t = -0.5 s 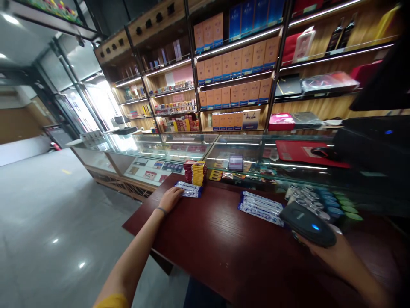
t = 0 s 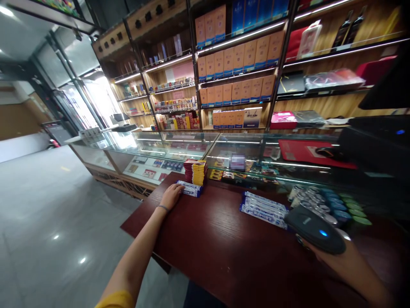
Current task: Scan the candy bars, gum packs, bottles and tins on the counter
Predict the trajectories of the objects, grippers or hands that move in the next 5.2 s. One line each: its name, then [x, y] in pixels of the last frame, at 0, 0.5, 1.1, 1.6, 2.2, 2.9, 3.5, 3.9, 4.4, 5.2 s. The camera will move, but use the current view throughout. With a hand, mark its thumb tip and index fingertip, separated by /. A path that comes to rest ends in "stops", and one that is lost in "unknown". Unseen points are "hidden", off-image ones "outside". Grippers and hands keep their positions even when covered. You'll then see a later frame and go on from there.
dark gray handheld barcode scanner: hidden hidden [341, 224] [351, 224] [339, 223] [302, 231] [300, 237] [305, 231] [307, 230] [312, 231]
blue and white candy bar: [263, 217] [263, 217] [263, 217] [263, 217] [244, 200] [237, 194] [228, 186] [219, 181] [187, 187] [189, 188]
left hand: [180, 192]/[185, 188] [189, 195]/[193, 189] [257, 214]/[262, 207] [264, 220]/[266, 216] [250, 197]/[252, 199] [237, 192]/[243, 190] [228, 187]/[230, 181] [221, 180]/[220, 179] [182, 195]/[185, 190] [185, 192]/[189, 186]

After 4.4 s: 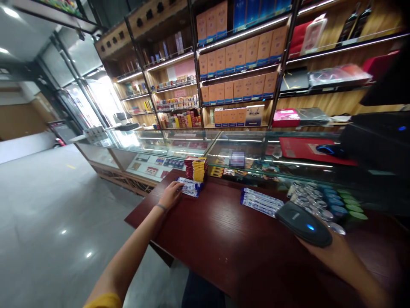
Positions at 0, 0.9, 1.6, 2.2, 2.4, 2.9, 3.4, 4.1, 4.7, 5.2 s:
dark gray handheld barcode scanner: [304, 224] [308, 225] [335, 219] [337, 219] [340, 218] [302, 221] [305, 221] [317, 218] [295, 221] [280, 219]
blue and white candy bar: [259, 208] [259, 208] [259, 208] [268, 208] [248, 190] [240, 187] [240, 187] [189, 172] [186, 187] [186, 188]
left hand: [183, 191]/[186, 186] [186, 188]/[190, 182] [261, 209]/[266, 202] [262, 209]/[265, 204] [247, 190]/[250, 189] [237, 186]/[242, 188] [237, 185]/[242, 188] [194, 179]/[191, 173] [182, 193]/[186, 188] [183, 193]/[188, 188]
right hand: [297, 232]/[297, 217] [298, 231]/[299, 218] [317, 226]/[321, 218] [319, 226]/[324, 215] [320, 222]/[327, 217] [298, 231]/[298, 212] [299, 231]/[299, 213] [304, 226]/[306, 220] [287, 228]/[290, 221] [278, 229]/[279, 215]

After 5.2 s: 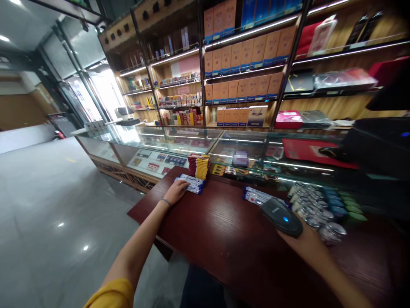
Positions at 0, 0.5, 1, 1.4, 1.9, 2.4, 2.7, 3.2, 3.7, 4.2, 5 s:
dark gray handheld barcode scanner: [281, 217] [303, 213] [336, 212] [340, 214] [328, 215] [283, 221] [275, 213] [242, 204] [238, 217] [266, 206] [358, 205]
blue and white candy bar: hidden [274, 206] [274, 206] [278, 207] [251, 189] [244, 191] [234, 182] [189, 189] [187, 189] stops
left hand: [186, 190]/[191, 184] [231, 197]/[237, 191] [268, 200]/[274, 194] [266, 201]/[273, 197] [246, 186]/[248, 185] [241, 190]/[243, 188] [233, 181]/[233, 176] [187, 192]/[191, 187] [183, 193]/[189, 189] [194, 197]/[202, 191] [262, 209]/[266, 204]
right hand: [279, 226]/[280, 213] [297, 223]/[301, 206] [323, 220]/[325, 215] [323, 219]/[325, 217] [309, 220]/[313, 212] [281, 230]/[280, 213] [275, 224]/[275, 206] [243, 216]/[244, 201] [241, 226]/[239, 212] [263, 216]/[265, 203] [329, 205]/[330, 221]

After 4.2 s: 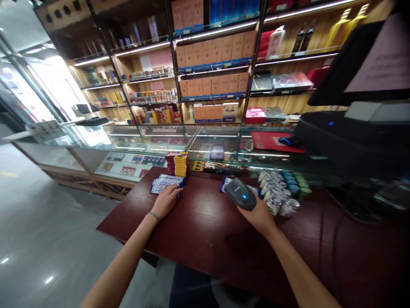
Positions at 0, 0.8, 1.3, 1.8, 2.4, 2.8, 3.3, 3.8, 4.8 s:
dark gray handheld barcode scanner: [240, 194] [306, 181] [299, 184] [255, 190] [238, 198] [237, 196] [238, 195] [239, 194] [284, 182]
blue and white candy bar: [242, 195] [242, 195] [239, 185] [205, 176] [203, 174] [191, 169] [167, 191] [165, 192] [163, 196]
left hand: [174, 196]/[182, 189] [238, 197]/[241, 192] [234, 191]/[235, 188] [204, 174]/[207, 176] [201, 172]/[205, 174] [193, 171]/[192, 166] [165, 195]/[170, 189] [163, 196]/[167, 189] [237, 192]/[242, 186]
right hand: [238, 203]/[240, 191] [287, 185]/[288, 198] [281, 186]/[283, 198] [248, 198]/[251, 190] [238, 208]/[236, 194] [237, 206]/[237, 193] unknown

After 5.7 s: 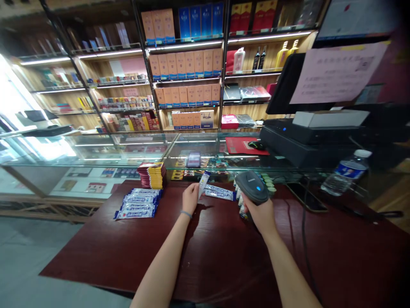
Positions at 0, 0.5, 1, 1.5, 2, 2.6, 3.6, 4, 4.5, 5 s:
dark gray handheld barcode scanner: [252, 187] [221, 202] [217, 207] [226, 198] [233, 194] [235, 193] [260, 185] [264, 185] [261, 185] [230, 195]
blue and white candy bar: [202, 185] [181, 180] [177, 181] [173, 175] [135, 208] [132, 216] [131, 220] stops
blue and white candy bar: hidden hidden hidden hidden [217, 194] [217, 194] [217, 194] [219, 192] [205, 182] [195, 183]
left hand: [200, 184]/[203, 187] [178, 180]/[181, 177] [172, 182]/[177, 174] [170, 173]/[171, 170] [139, 210]/[140, 202] [134, 219]/[140, 211] [214, 199]/[219, 191] [218, 199]/[222, 195] [205, 184]/[207, 182] [193, 179]/[195, 179]
right hand: [241, 193]/[244, 197] [220, 211]/[220, 194] [218, 218]/[217, 200] [222, 208]/[224, 195] [224, 202]/[229, 202] [227, 201]/[232, 207] [248, 190]/[251, 198] [252, 189]/[254, 200] [248, 190]/[251, 197] [226, 204]/[230, 191]

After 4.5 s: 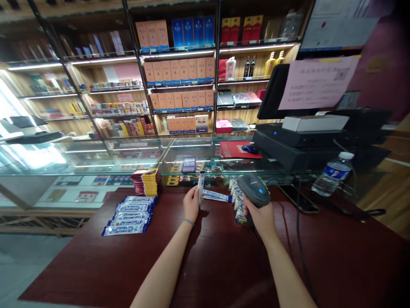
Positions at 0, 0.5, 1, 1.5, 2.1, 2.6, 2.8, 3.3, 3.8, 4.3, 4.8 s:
dark gray handheld barcode scanner: [254, 189] [225, 199] [224, 201] [225, 200] [227, 199] [230, 197] [233, 194] [248, 189] [257, 188] [256, 189] [223, 199]
blue and white candy bar: [201, 187] [191, 188] [192, 187] [174, 179] [139, 202] stops
blue and white candy bar: [217, 198] [217, 198] [217, 198] [217, 198] [217, 198] [217, 198] [217, 198] [217, 198] [218, 197] [207, 186] [179, 191]
left hand: [200, 189]/[202, 187] [188, 185]/[190, 185] [189, 185]/[191, 184] [174, 182]/[172, 175] [130, 212]/[138, 207] [135, 208]/[142, 202] [150, 201]/[154, 196] [204, 196]/[207, 191] [210, 199]/[215, 191] [199, 191]/[202, 187] [181, 195]/[182, 194]
right hand: [242, 195]/[245, 201] [222, 209]/[225, 195] [222, 212]/[222, 198] unknown

